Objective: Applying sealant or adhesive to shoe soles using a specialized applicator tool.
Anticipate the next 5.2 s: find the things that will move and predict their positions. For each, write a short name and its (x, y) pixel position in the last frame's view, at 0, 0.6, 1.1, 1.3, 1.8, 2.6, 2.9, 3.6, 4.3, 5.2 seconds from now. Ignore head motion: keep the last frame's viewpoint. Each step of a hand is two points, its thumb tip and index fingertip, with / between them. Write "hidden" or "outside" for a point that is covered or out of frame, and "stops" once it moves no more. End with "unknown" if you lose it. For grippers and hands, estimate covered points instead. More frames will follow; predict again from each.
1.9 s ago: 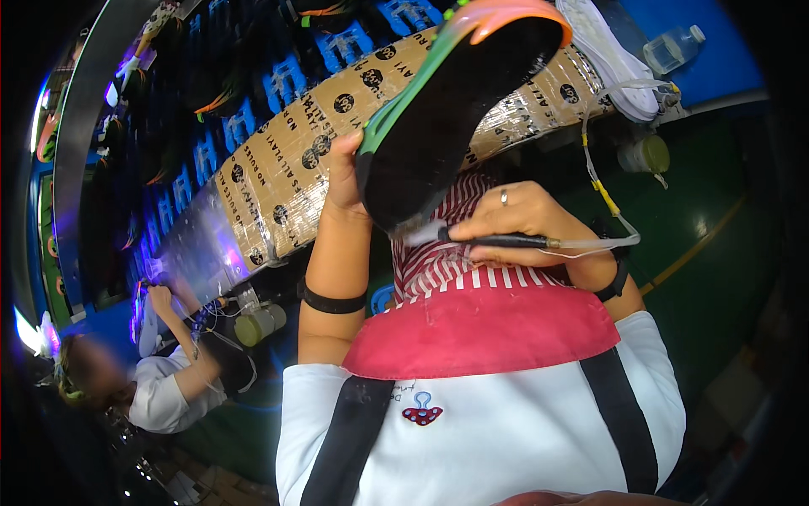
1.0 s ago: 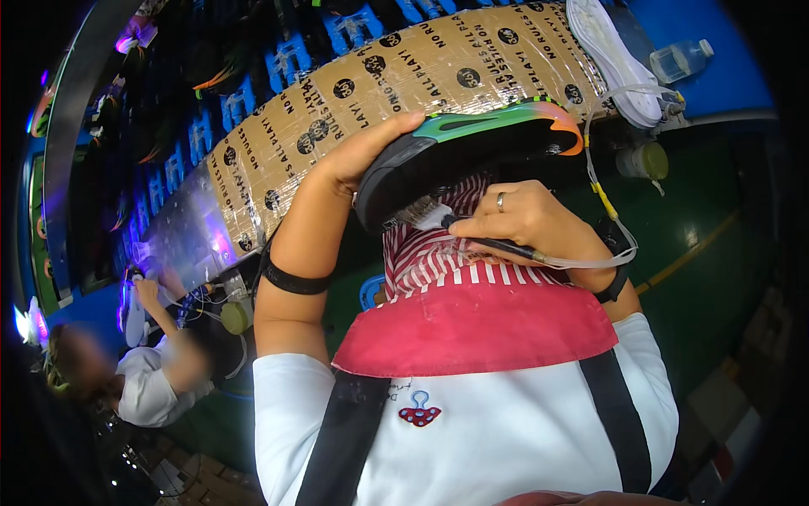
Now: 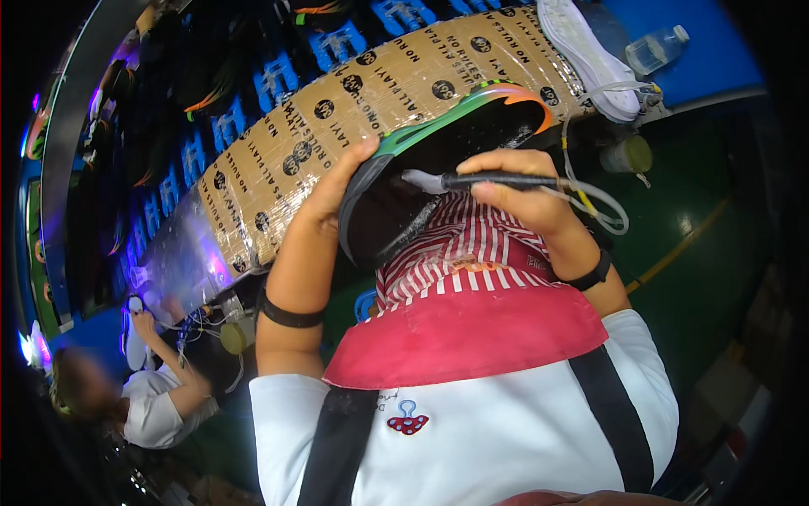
black shoe sole with green and orange trim: (436, 164) (413, 144) (366, 124) (367, 127) (393, 129) (400, 133) (397, 124) hidden hidden hidden
black glue brush applicator with hose: (480, 181) (473, 151) (550, 99) (547, 93) (482, 97) (445, 75) (426, 139) (545, 69) stops
left hand: (372, 135)/(400, 142) (355, 138)/(402, 127) (306, 168)/(356, 137) (310, 174)/(370, 148) (343, 178)/(404, 162) (354, 182)/(416, 168) (348, 179)/(407, 163) unknown
right hand: (476, 194)/(465, 174) (464, 153)/(466, 131) (546, 99)/(539, 87) (554, 88)/(539, 81) (495, 86)/(473, 89) (419, 76)/(422, 64) (411, 148)/(405, 129) (552, 65)/(540, 58) stops

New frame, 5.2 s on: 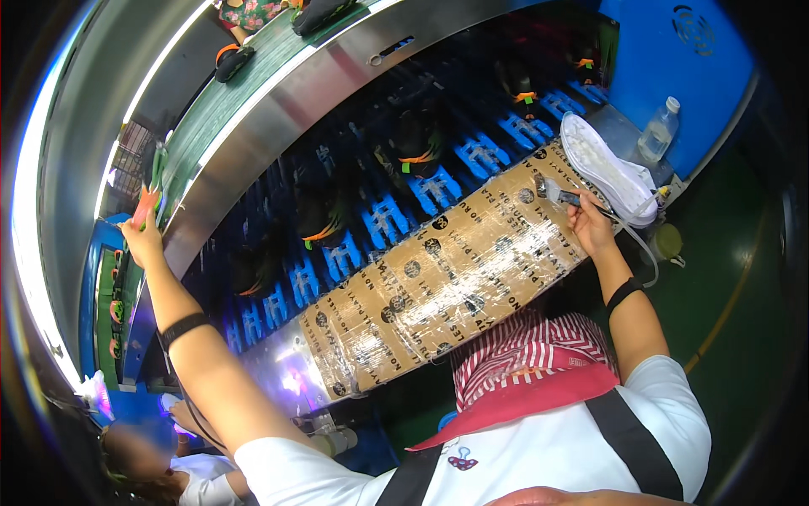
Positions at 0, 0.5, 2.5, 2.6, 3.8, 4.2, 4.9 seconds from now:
black shoe sole with green and orange trim: (150, 192) (343, 219) (491, 290) (482, 286) (452, 264) (439, 271) (422, 266)
black glue brush applicator with hose: (571, 199) (581, 209) (524, 294) (520, 337) (510, 361) (513, 369) (523, 369)
left hand: (150, 210)/(130, 220) (341, 334)/(321, 339) (483, 329)/(508, 311) (467, 330)/(499, 304) (453, 315)/(492, 290) (433, 318)/(479, 281) (411, 323)/(472, 287)
right hand: (582, 196)/(571, 192) (592, 206)/(582, 202) (519, 304)/(517, 288) (513, 336)/(510, 320) (503, 359)/(500, 346) (499, 375)/(494, 360) (513, 384)/(500, 368)

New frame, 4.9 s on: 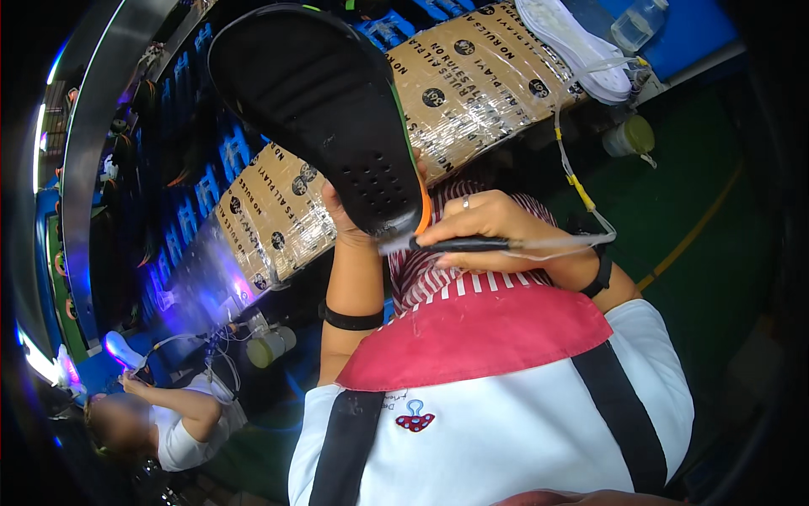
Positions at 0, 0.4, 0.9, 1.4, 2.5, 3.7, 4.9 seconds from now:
black shoe sole with green and orange trim: (331, 120) (374, 113) (466, 133) (464, 167) (373, 153) (432, 167) (383, 134)
black glue brush applicator with hose: (458, 244) (460, 251) (454, 233) (450, 243) (499, 134) (463, 119) (436, 174)
left hand: (313, 186)/(393, 141) (329, 177)/(378, 141) (381, 160)/(416, 153) (406, 167)/(427, 168) (329, 176)/(384, 144) (382, 201)/(439, 172) (339, 198)/(397, 147)
right hand: (444, 265)/(426, 241) (454, 267)/(435, 245) (451, 254)/(435, 232) (452, 257)/(437, 244) (507, 142)/(495, 121) (441, 123)/(447, 106) (417, 193)/(415, 163)

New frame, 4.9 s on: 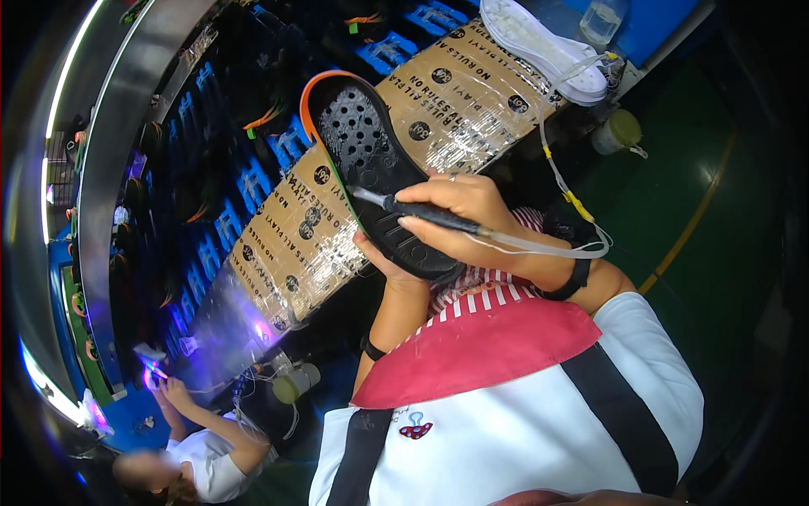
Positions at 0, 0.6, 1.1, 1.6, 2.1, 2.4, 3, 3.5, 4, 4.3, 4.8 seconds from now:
black shoe sole with green and orange trim: (375, 175) (331, 173) (316, 169) (321, 166) (374, 157) (412, 167) (441, 201) (425, 213) (411, 214) (409, 216) (415, 210)
black glue brush applicator with hose: (423, 213) (426, 269) (427, 248) (444, 269) (444, 253) (464, 269) (456, 269) (467, 260) (457, 261) (462, 226) (489, 132)
left hand: (343, 240)/(390, 185) (315, 235)/(358, 159) (295, 235)/(341, 156) (284, 236)/(342, 156) (301, 213)/(354, 162) (327, 201)/(372, 164) (384, 181)/(407, 186) (377, 181)/(398, 191) (367, 181)/(386, 192) (355, 190)/(378, 195) (356, 206)/(386, 197)
right hand: (409, 233)/(403, 205) (414, 276)/(403, 256) (425, 272)/(407, 248) (440, 291)/(420, 271) (447, 275)/(429, 260) (464, 286)/(444, 275) (461, 284)/(441, 269) (471, 276)/(450, 267) (466, 271)/(446, 262) (460, 242)/(446, 223) (473, 141)/(471, 127)

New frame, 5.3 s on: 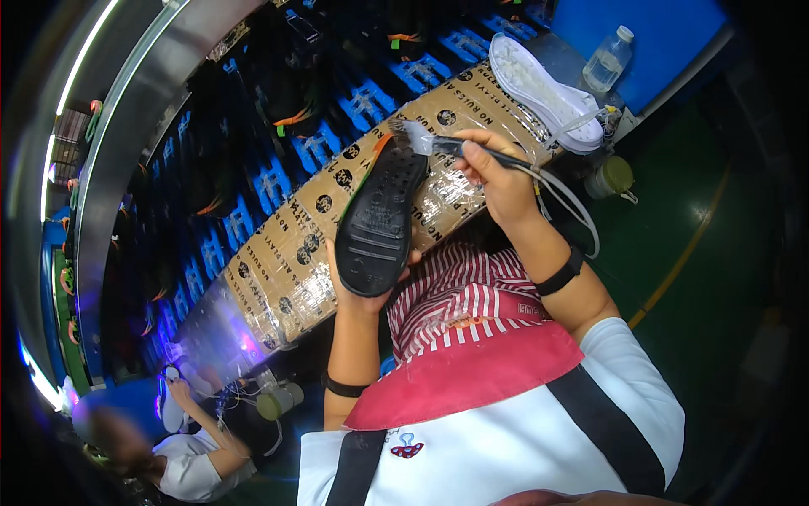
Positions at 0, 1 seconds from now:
black shoe sole with green and orange trim: (382, 213) (397, 227)
black glue brush applicator with hose: (465, 151) (421, 151)
left hand: (331, 230)/(379, 207) (353, 256)/(406, 239)
right hand: (464, 150)/(453, 141) (400, 171)/(409, 165)

